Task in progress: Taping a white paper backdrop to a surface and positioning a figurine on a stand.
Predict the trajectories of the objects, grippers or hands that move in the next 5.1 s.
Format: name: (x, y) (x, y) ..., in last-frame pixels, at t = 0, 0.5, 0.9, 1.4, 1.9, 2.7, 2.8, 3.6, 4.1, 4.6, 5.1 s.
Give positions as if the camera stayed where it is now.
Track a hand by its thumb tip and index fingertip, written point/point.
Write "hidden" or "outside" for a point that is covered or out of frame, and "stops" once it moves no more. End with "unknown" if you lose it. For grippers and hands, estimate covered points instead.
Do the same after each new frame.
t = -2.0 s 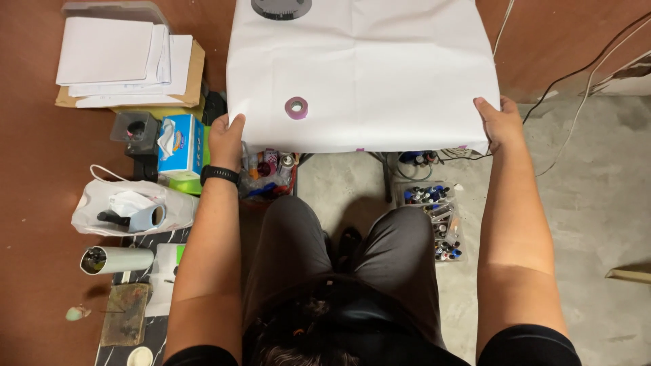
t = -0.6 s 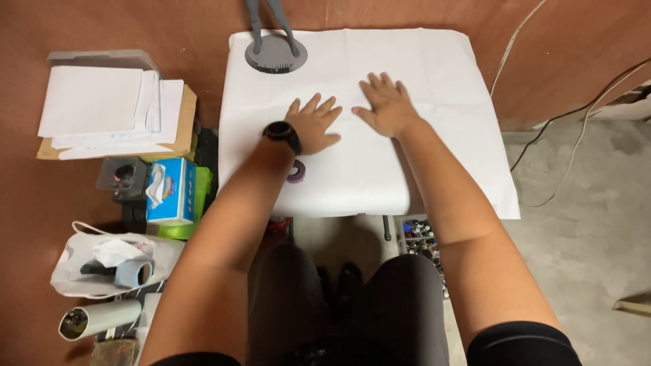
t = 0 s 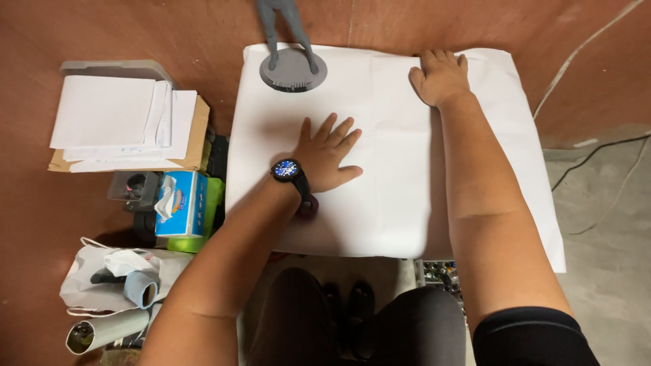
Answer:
purple tape roll: (307, 207) (307, 207) (307, 207) (307, 207) (317, 207) (336, 275) (333, 272) (341, 312) (317, 211) (308, 223) (308, 223)
strip of purple tape: hidden hidden hidden hidden hidden (367, 282) (372, 291) (364, 297) (394, 311) (562, 218) (547, 196)
left hand: (361, 170)/(358, 132) (361, 171)/(358, 133) (359, 170)/(356, 132) (341, 155)/(352, 137) (318, 218)/(317, 211) (342, 277)/(330, 280) (340, 273)/(328, 276) (349, 306)/(333, 311) (326, 215)/(315, 211) (363, 241)/(380, 228) (362, 238)/(381, 226)
right hand: (417, 68)/(420, 60) (355, 58)/(360, 63) (346, 54)/(357, 61) (404, 70)/(401, 48) (373, 220)/(376, 203) (393, 287)/(394, 295) (402, 304)/(403, 309) (355, 293)/(359, 287) (400, 298)/(394, 288) (550, 236)/(573, 224) (549, 194)/(575, 175)

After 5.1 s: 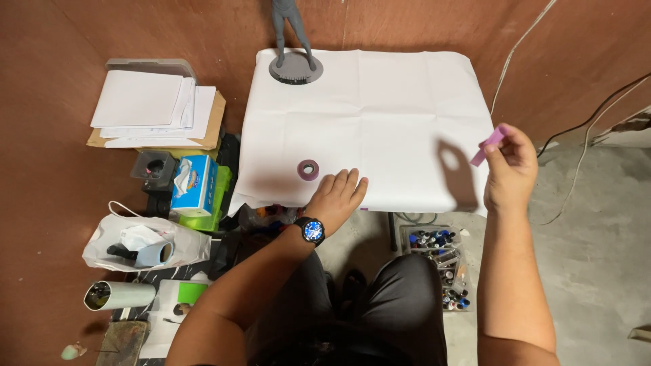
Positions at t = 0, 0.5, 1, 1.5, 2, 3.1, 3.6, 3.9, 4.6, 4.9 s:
strip of purple tape: (487, 146) (428, 67) (386, 48) (374, 49) (367, 52) (362, 55) hidden hidden hidden hidden
large white paper sheet: (364, 126) (364, 126) (364, 126) (364, 126) (364, 126) (364, 126) (365, 134) (363, 129) (367, 136) (366, 143)
left hand: (349, 192)/(364, 180) (352, 194)/(364, 183) (350, 199)/(361, 189) (352, 206)/(360, 186) (348, 202)/(360, 186) (348, 195)/(358, 183) (362, 216)/(358, 185) (359, 198)/(356, 181) (358, 202)/(359, 183) (363, 220)/(361, 186)
right hand: (488, 145)/(504, 128) (428, 77)/(435, 45) (385, 52)/(385, 44) (373, 54)/(378, 40) (361, 51)/(376, 48) (346, 72)/(352, 61) (341, 54)/(354, 68) (334, 49)/(351, 64) (352, 51)/(360, 58) (401, 65)/(406, 69)

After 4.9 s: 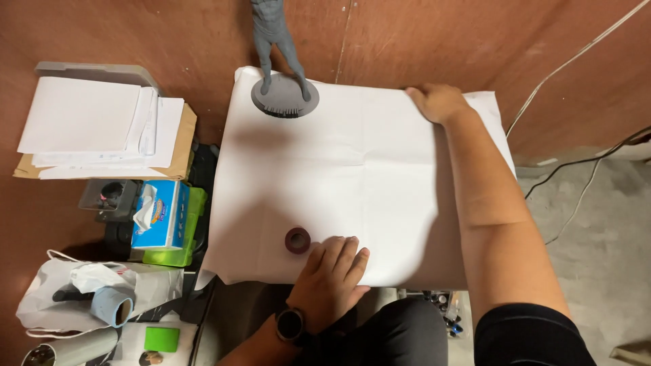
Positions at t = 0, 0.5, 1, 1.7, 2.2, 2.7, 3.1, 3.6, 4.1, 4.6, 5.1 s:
large white paper sheet: (366, 178) (363, 179) (371, 177) (371, 182) (368, 184) (369, 181) (365, 183) (371, 179) (372, 170) (371, 158) (372, 152)
left hand: (365, 289)/(365, 253) (366, 287)/(365, 254) (366, 296)/(364, 255) (251, 64)/(259, 72) (244, 83)/(250, 86) (230, 82)/(236, 80) (221, 219)/(222, 199) (223, 219)/(207, 227) (234, 193)/(222, 202) (237, 182)/(226, 191) (242, 173)/(232, 183)
right hand: (410, 89)/(413, 91) (454, 86)/(459, 98) (419, 89)/(421, 95) (420, 93)/(412, 93) (418, 93)/(416, 96) (415, 93)/(417, 94) (467, 107)/(471, 89) (514, 250)/(519, 244) (510, 221)/(503, 229) (507, 207)/(500, 217) (504, 194)/(497, 206)

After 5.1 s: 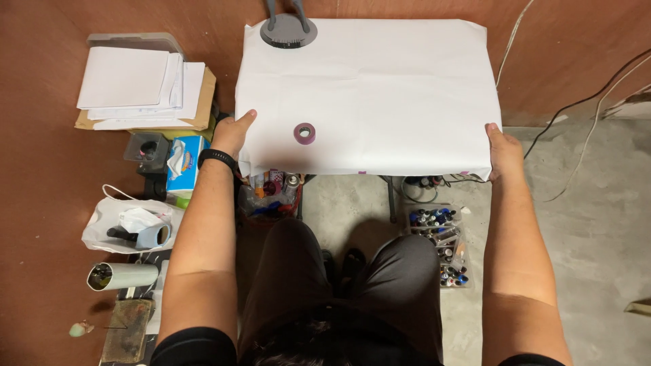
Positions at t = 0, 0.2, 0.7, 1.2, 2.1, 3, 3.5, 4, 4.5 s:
left hand: (254, 112)/(246, 126) (254, 112)/(246, 126) (253, 112)/(236, 104) (262, 134)/(256, 118) (244, 124)/(236, 120) (314, 176)/(287, 136) (309, 177)/(287, 135) (315, 176)/(289, 135) (340, 176)/(322, 141)
right hand: (486, 122)/(483, 137) (485, 122)/(483, 137) (484, 124)/(499, 129) (480, 116)/(495, 121) (485, 107)/(501, 112) (418, 155)/(435, 133) (409, 172)/(428, 137) (415, 169)/(433, 137) (386, 181)/(403, 144)

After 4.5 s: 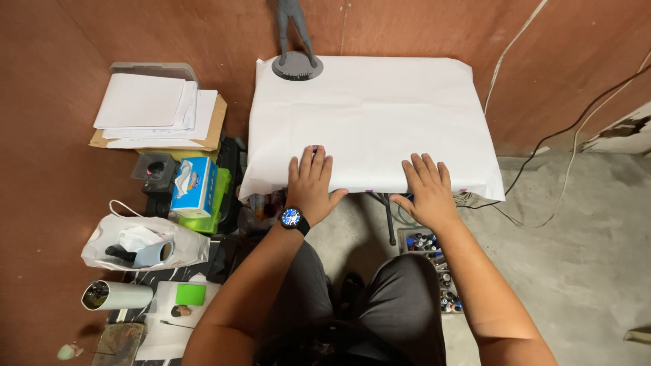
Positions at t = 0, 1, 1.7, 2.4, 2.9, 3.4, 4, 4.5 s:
gray figurine on a round base: (297, 64) (295, 62) (301, 68) (284, 72) (284, 72) (284, 72) (284, 72) hidden
brownish block holding a pale green piece on a stick: (119, 345) (119, 345) (119, 345) (119, 345) (119, 345) (119, 345) (118, 338) (85, 349)
left hand: (346, 191)/(331, 158) (279, 52)/(262, 40) (283, 50)/(282, 53) (238, 267)/(240, 266) (156, 349)/(162, 347) outside (135, 362)/(90, 356) outside
right hand: (389, 197)/(405, 163) (338, 285)/(340, 270) (338, 284)/(339, 275) (353, 274)/(350, 273) (357, 271)/(353, 266) (356, 278)/(355, 274) (356, 278)/(356, 275) (351, 273)/(353, 266)

